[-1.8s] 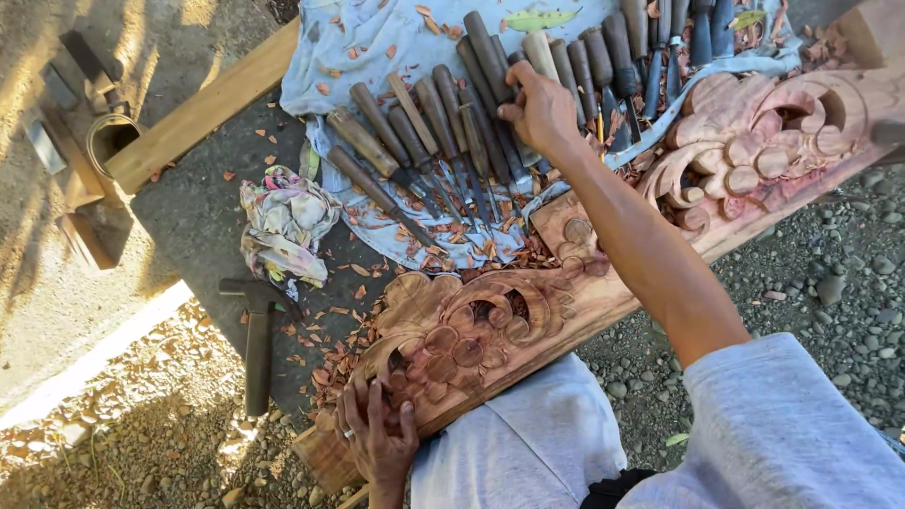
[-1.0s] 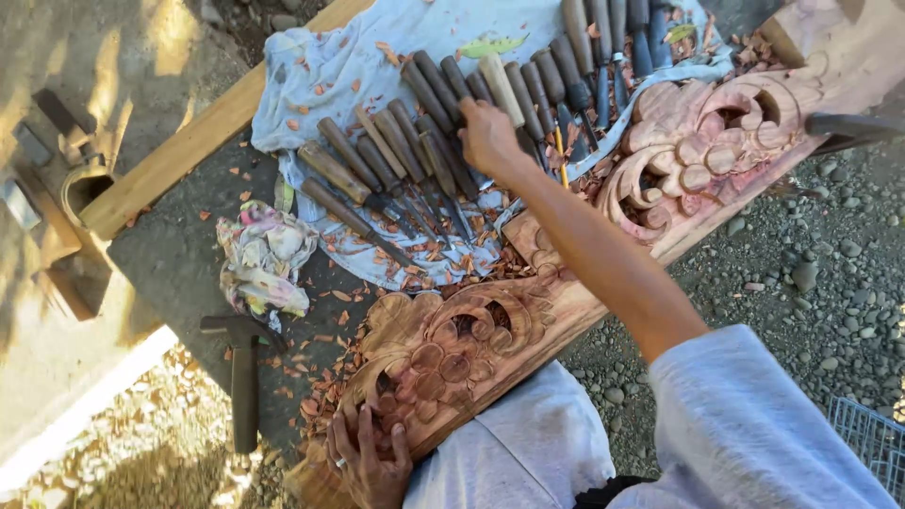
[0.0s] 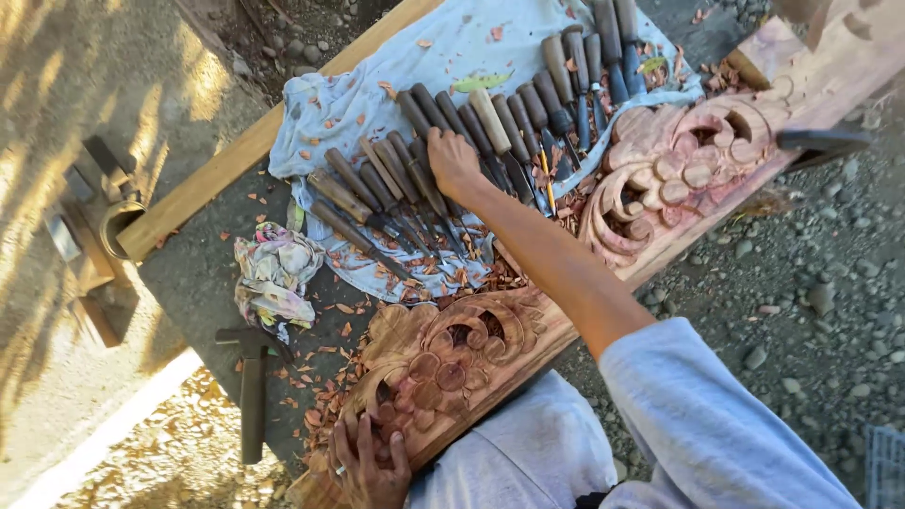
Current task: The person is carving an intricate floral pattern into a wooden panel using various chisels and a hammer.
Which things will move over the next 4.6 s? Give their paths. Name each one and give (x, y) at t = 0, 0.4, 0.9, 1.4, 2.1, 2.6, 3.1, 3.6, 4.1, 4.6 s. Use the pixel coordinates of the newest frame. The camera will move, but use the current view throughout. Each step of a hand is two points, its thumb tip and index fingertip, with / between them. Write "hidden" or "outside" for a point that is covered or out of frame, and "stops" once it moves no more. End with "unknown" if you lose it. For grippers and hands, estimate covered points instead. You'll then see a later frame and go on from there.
dark-handled carving gouge with flared butt: hidden hidden hidden hidden (437, 331) (412, 482) (412, 472) (408, 476) (402, 484) (397, 475)
left hand: (397, 435)/(366, 420) (401, 432)/(376, 421) (396, 435)/(370, 426) (378, 429)/(360, 416) (325, 496)/(339, 467) (439, 508)/(417, 498) (431, 495)/(416, 487) (417, 508)/(406, 493) outside outside
right hand: (446, 165)/(439, 141) (440, 160)/(437, 131) (459, 157)/(455, 144) (490, 148)/(491, 114) (467, 344)/(444, 332) (434, 490)/(406, 472) (436, 485)/(409, 465) (420, 490)/(404, 464) (414, 491)/(405, 464) (413, 493)/(405, 464)

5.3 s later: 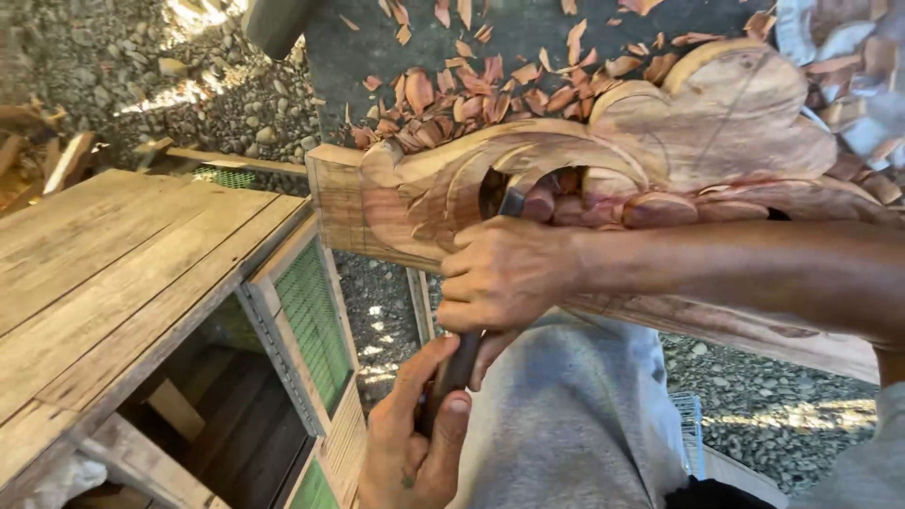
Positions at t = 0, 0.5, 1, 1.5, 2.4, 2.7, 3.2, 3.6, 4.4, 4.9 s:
dark-handled carving gouge with flared butt: (470, 328) (470, 328) (458, 305) (482, 343) (439, 303) (454, 295) (489, 338) (479, 328) (442, 294) (448, 271)
left hand: (464, 397)/(451, 345) (455, 379)/(450, 343) (431, 346)/(433, 320) (471, 409)/(461, 362) (409, 333)/(417, 299) (422, 344)/(439, 306) (469, 397)/(465, 363) (450, 381)/(451, 352) (363, 360)/(357, 325) (273, 327)/(298, 296)
right hand: (474, 360)/(473, 306) (478, 375)/(472, 310) (452, 342)/(464, 293) (491, 394)/(488, 321) (434, 342)/(455, 287) (447, 322)/(465, 270) (498, 402)/(491, 324) (482, 383)/(482, 308) (446, 339)/(470, 272) (434, 306)/(468, 252)

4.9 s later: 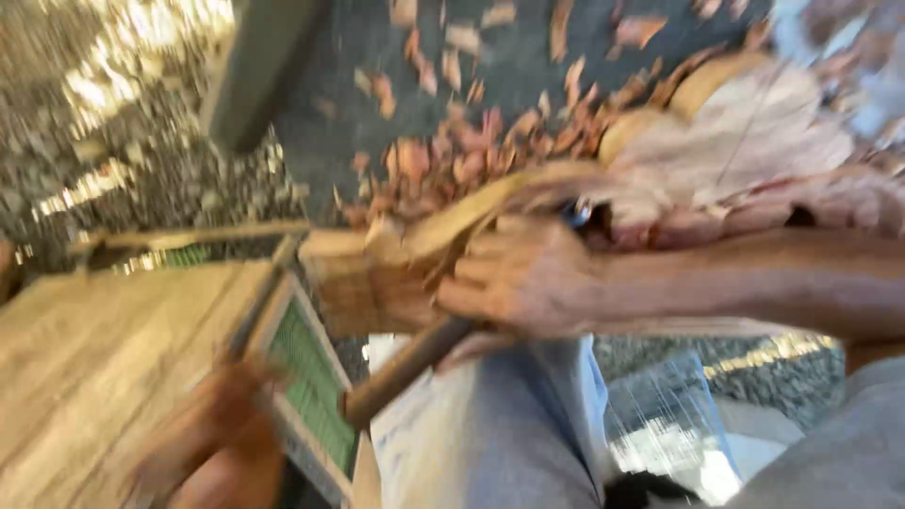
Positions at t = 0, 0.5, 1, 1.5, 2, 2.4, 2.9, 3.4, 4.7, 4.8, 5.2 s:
dark-handled carving gouge with flared butt: (452, 328) (432, 296) (454, 412) (500, 410) (471, 390) (447, 342) (435, 392) (424, 398) (433, 361) (430, 367) (431, 287)
left hand: (271, 443)/(291, 395) (259, 372)/(269, 374) (419, 475)/(398, 434) (494, 483)/(477, 424) (440, 450)/(440, 401) (390, 382)/(413, 329) (411, 462)/(408, 412) (382, 441)/(381, 405) (399, 413)/(405, 366) (390, 409)/(400, 364) (382, 335)/(415, 288)
right hand: (446, 371)/(469, 302) (429, 340)/(448, 275) (456, 396)/(451, 354) (528, 471)/(499, 388) (484, 454)/(483, 362) (410, 382)/(457, 308) (442, 453)/(444, 371) (428, 453)/(446, 358) (422, 417)/(455, 346) (406, 404)/(449, 339) (392, 345)/(434, 258)

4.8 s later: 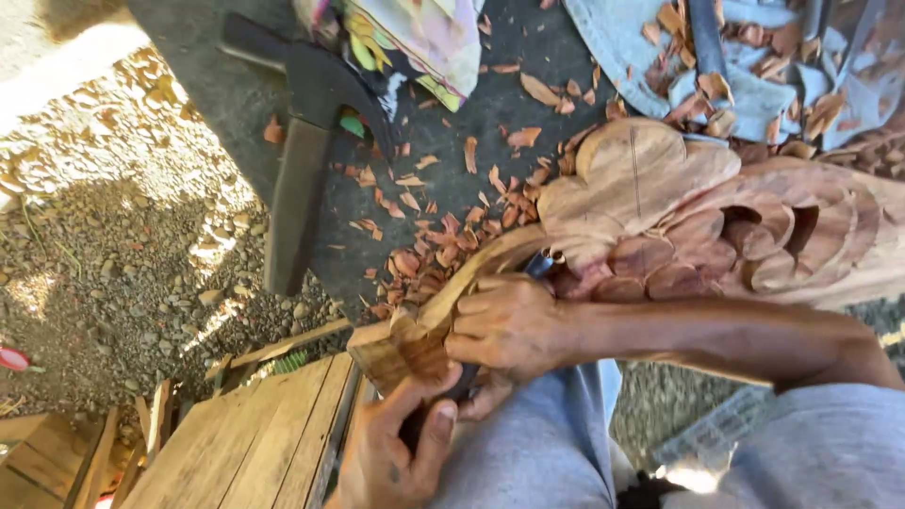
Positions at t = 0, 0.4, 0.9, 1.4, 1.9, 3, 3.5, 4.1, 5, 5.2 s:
dark-handled carving gouge with flared butt: (467, 370) (448, 312) (486, 403) (486, 402) (463, 301) (544, 432) (518, 405) (519, 418) (494, 380) (519, 420)
left hand: (445, 405)/(448, 373) (419, 349)/(436, 315) (482, 451)/(470, 411) (476, 438)/(470, 409) (428, 344)/(450, 309) (557, 491)/(535, 447) (502, 448)/(493, 414) (510, 461)/(500, 424) (475, 429)/(476, 394) (519, 479)/(508, 438)
right hand: (455, 399)/(474, 347) (433, 357)/(446, 293) (505, 453)/(491, 383) (496, 441)/(492, 371) (439, 348)/(461, 287) (582, 483)/(549, 407) (539, 446)/(520, 394) (549, 458)/(526, 393) (501, 425)/(497, 369) (533, 445)/(513, 387)

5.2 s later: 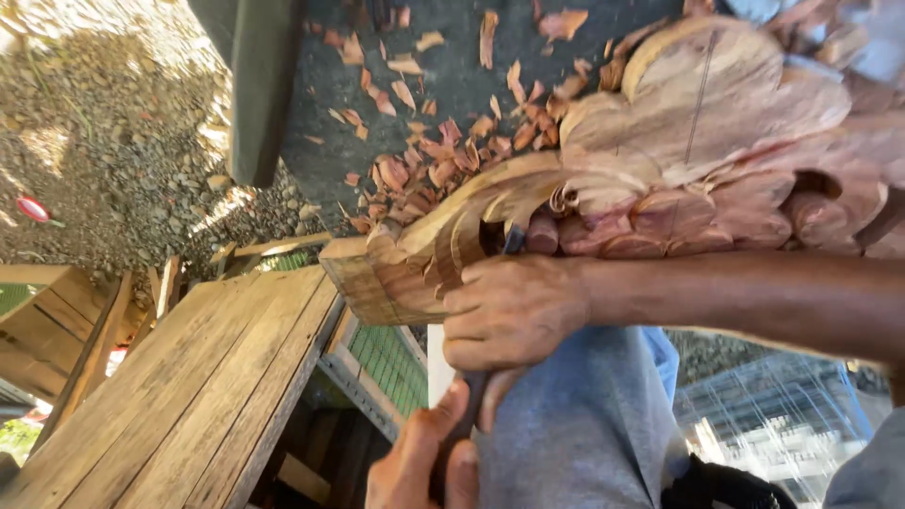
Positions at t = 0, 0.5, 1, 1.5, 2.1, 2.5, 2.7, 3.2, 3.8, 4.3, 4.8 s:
dark-handled carving gouge with flared butt: (474, 376) (458, 333) (479, 380) (464, 342) (481, 379) (513, 386) (512, 382) (471, 347) (500, 387) (497, 388) (489, 384)
left hand: (463, 436)/(458, 393) (437, 390)/(436, 354) (472, 437)/(461, 396) (436, 386)/(435, 350) (486, 436)/(480, 392) (512, 440)/(501, 402) (505, 435)/(497, 399) (444, 387)/(445, 348) (498, 446)/(485, 406) (496, 435)/(487, 399) (479, 440)/(469, 399)
right hand: (485, 403)/(472, 341) (466, 390)/(463, 328) (501, 437)/(489, 360) (461, 400)/(474, 334) (488, 417)/(470, 352) (535, 441)/(513, 366) (532, 438)/(510, 362) (476, 397)/(480, 331) (517, 430)/(497, 368) (518, 439)/(500, 364) (492, 411)/(482, 356)

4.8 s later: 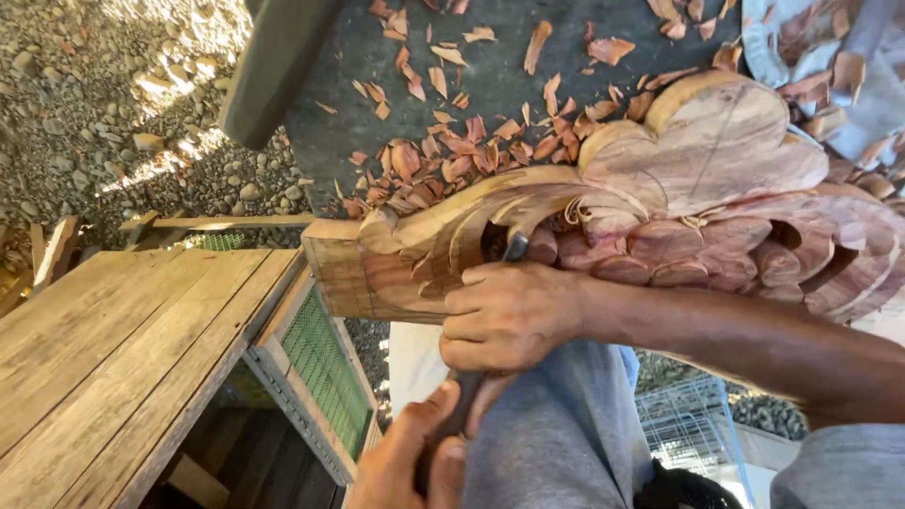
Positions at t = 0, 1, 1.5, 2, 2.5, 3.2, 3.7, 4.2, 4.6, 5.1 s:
dark-handled carving gouge with flared butt: (468, 375) (455, 311) (414, 433) (427, 390) (479, 381) (504, 379) (511, 375) (461, 397) (410, 340) (402, 333)
left hand: (448, 430)/(443, 389) (412, 342)/(428, 308) (324, 485)/(375, 445) (524, 226)/(585, 114) (528, 268)/(567, 166) (508, 253)/(541, 159) (501, 278)/(519, 183) (422, 451)/(433, 393) (390, 397)/(383, 334) (374, 395)/(376, 339)
right hand: (467, 401)/(469, 343) (427, 354)/(462, 299) (401, 440)/(439, 388) (402, 412)/(446, 377) (450, 403)/(491, 368) (475, 400)/(513, 365) (484, 400)/(520, 363) (428, 453)/(464, 382) (416, 402)/(436, 314) (409, 381)/(435, 306)

